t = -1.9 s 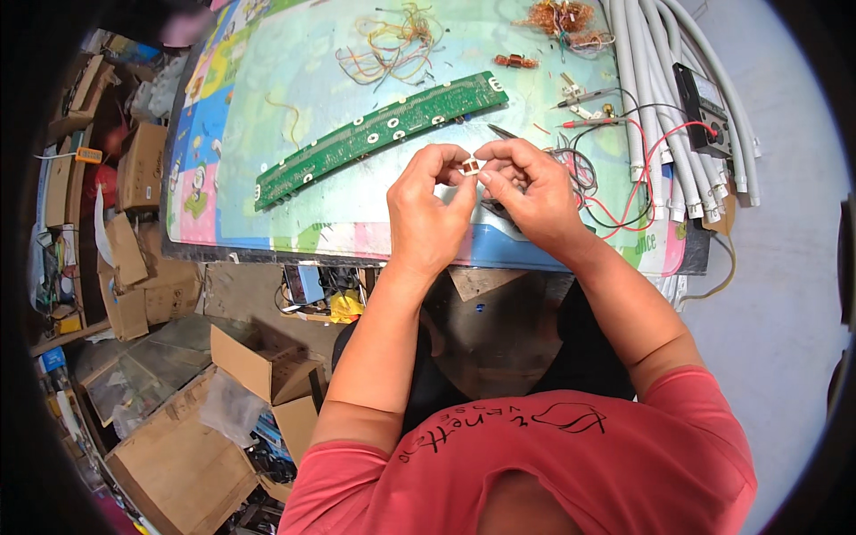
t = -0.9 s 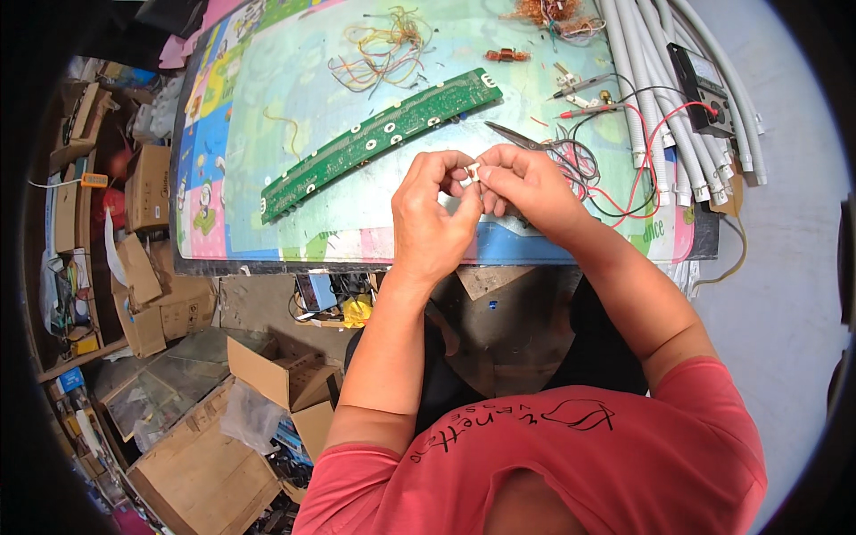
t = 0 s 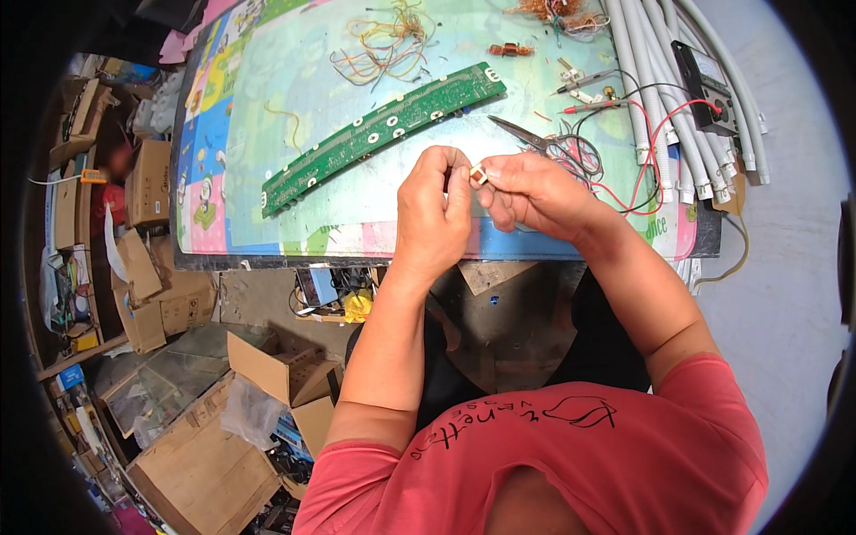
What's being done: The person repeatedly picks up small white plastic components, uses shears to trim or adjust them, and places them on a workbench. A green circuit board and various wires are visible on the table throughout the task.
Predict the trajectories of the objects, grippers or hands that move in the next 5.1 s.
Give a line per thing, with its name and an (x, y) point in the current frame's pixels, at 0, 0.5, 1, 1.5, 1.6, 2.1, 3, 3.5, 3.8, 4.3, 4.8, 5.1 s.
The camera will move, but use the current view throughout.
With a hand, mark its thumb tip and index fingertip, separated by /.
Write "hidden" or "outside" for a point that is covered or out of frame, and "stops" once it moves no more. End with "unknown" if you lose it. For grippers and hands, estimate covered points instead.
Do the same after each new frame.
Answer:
left hand: (464, 168)/(463, 171) (467, 163)/(469, 168) (470, 168)/(468, 169) (460, 164)/(463, 175) (463, 163)/(464, 174) (454, 162)/(452, 165) (471, 170)/(465, 169) (467, 172)/(464, 164) (468, 172)/(462, 162) (478, 176)/(476, 157) (469, 169)/(476, 159) (467, 169)/(475, 164)
right hand: (491, 168)/(479, 186) (495, 162)/(479, 185) (492, 158)/(478, 183) (483, 177)/(465, 162) (483, 177)/(465, 161) (481, 175)/(475, 160) (479, 181)/(478, 164) (479, 182)/(478, 165) (480, 178)/(475, 166) (491, 161)/(477, 170) (491, 164)/(481, 181) (494, 163)/(484, 184)

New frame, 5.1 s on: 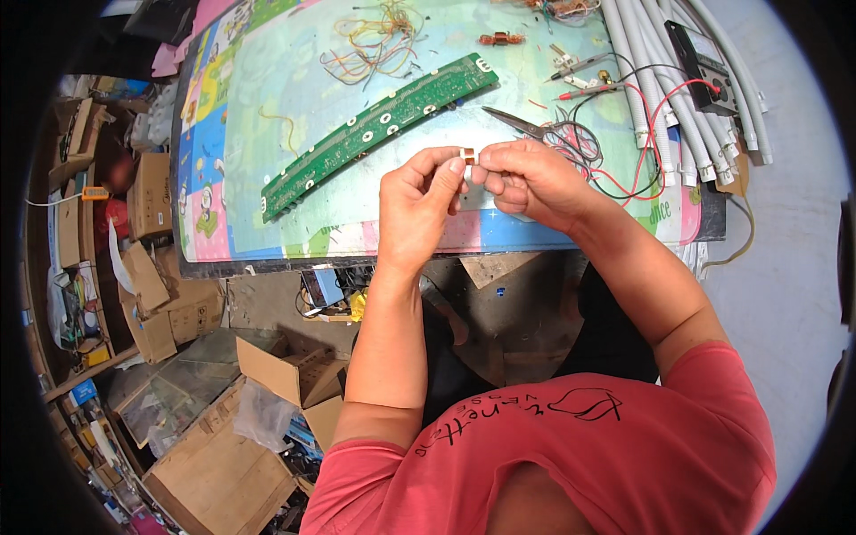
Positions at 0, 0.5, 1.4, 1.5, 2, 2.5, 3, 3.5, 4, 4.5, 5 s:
left hand: (460, 162)/(468, 157) (452, 156)/(464, 172) (459, 165)/(455, 156) (458, 165)/(454, 157) (454, 164)/(452, 166) (450, 160)/(449, 163) (472, 169)/(463, 146) (468, 170)/(464, 141) (470, 173)/(467, 144) (472, 175)/(465, 145) (469, 174)/(461, 152)
right hand: (487, 155)/(479, 176) (477, 168)/(471, 153) (478, 165)/(478, 151) (479, 167)/(478, 152) (476, 174)/(474, 157) (474, 172)/(473, 156) (479, 155)/(473, 154) (488, 160)/(489, 144) (488, 161)/(492, 152) stops

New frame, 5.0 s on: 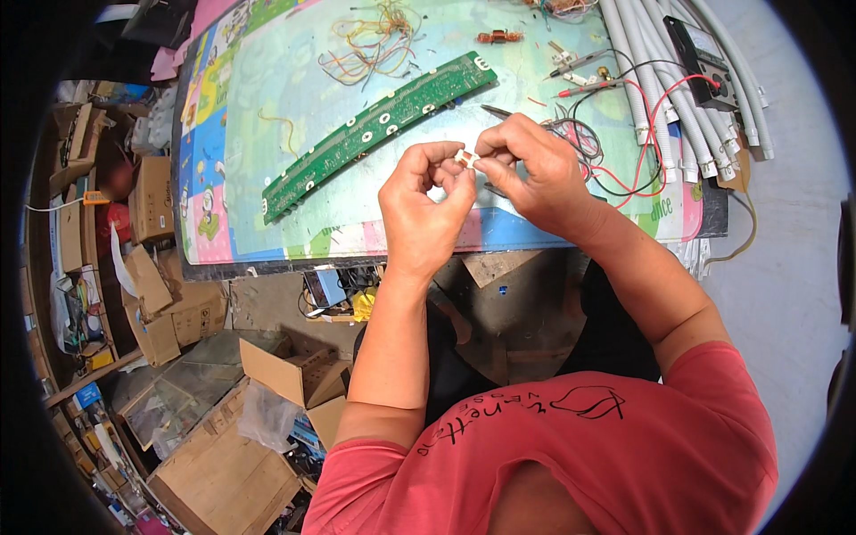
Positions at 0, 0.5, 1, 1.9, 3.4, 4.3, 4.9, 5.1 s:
small white plastic bobbin with copper coil: (467, 158) (467, 154) (469, 155) (442, 150) (409, 136) (397, 146) stops
large black metal shears: (544, 127) (544, 127) (544, 127) (540, 131) (585, 89) (466, 163) (454, 179) (460, 166)
left hand: (469, 173)/(461, 151) (465, 172)/(460, 151) (459, 163)/(462, 157) (441, 153)/(440, 137) (394, 143)/(413, 131) (384, 155)/(391, 143) (381, 157)/(396, 142) (377, 153)/(396, 141)
right hand: (485, 162)/(490, 150) (476, 165)/(480, 150) (476, 166)/(480, 151) (569, 149)/(570, 140) (598, 113)/(606, 112) (481, 201)/(509, 159) (471, 217)/(503, 204) (478, 203)/(502, 208)

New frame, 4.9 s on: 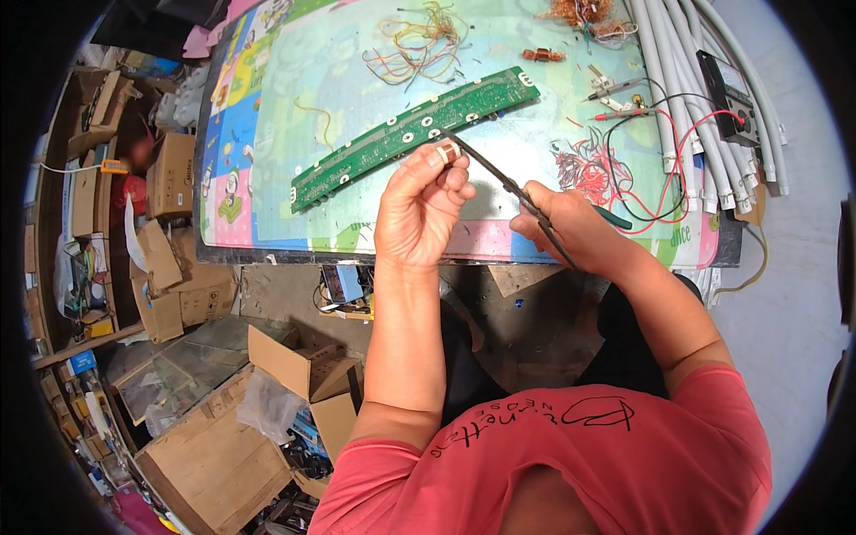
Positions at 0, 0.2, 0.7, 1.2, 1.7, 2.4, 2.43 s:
small white plastic bobbin with copper coil: (448, 152) (445, 152) (489, 165) (513, 174) (517, 176) (509, 172) (509, 172)
large black metal shears: (512, 187) (519, 175) (549, 133) (542, 141) (544, 142) (548, 124) (548, 124)
left hand: (434, 158)/(449, 145) (430, 153)/(450, 144) (482, 169)/(489, 155) (511, 183)/(510, 167) (517, 185)/(516, 171) (508, 182)/(502, 168) (508, 182)/(502, 168)
right hand: (511, 227)/(541, 217) (520, 213)/(540, 220) (531, 175)/(531, 179) (529, 177)/(536, 173) (528, 183)/(541, 180) (534, 165)/(533, 173) (534, 164)/(534, 173)

